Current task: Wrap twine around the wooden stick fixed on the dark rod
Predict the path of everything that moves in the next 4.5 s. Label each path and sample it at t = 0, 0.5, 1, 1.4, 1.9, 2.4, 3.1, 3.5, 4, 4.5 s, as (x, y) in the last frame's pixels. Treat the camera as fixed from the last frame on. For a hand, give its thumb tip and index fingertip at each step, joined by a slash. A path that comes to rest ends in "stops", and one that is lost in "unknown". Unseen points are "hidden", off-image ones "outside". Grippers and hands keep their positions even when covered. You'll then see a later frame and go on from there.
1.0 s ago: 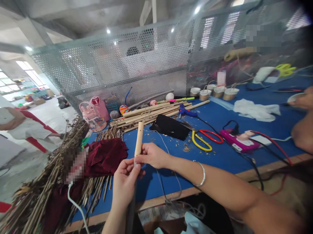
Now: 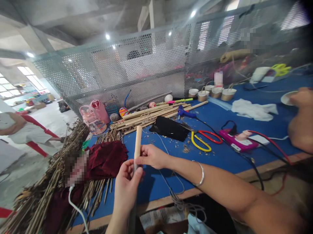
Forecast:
wooden stick with dark gray wrapped shaft: (135, 175) (136, 176) (134, 177) (136, 177) (132, 181) (130, 184) (130, 186) (128, 186) (87, 212) (65, 233)
gray twine: (169, 189) (170, 188) (170, 186) (169, 186) (170, 189) (170, 191) (168, 193) (168, 187) (201, 216) (183, 232)
left hand: (141, 167)/(136, 162) (139, 167)/(137, 164) (137, 166)/(136, 165) (136, 165)/(141, 170) (133, 166)/(137, 166) (127, 166)/(135, 166) (129, 166)/(135, 169) (124, 172)/(133, 174) (80, 194)/(95, 188) (58, 212)/(75, 203)
right hand: (134, 163)/(136, 159) (134, 166)/(137, 163) (133, 165)/(135, 160) (133, 166)/(137, 161) (134, 165)/(130, 161) (134, 171)/(125, 161) (134, 175)/(125, 169) (142, 177)/(129, 166) unknown

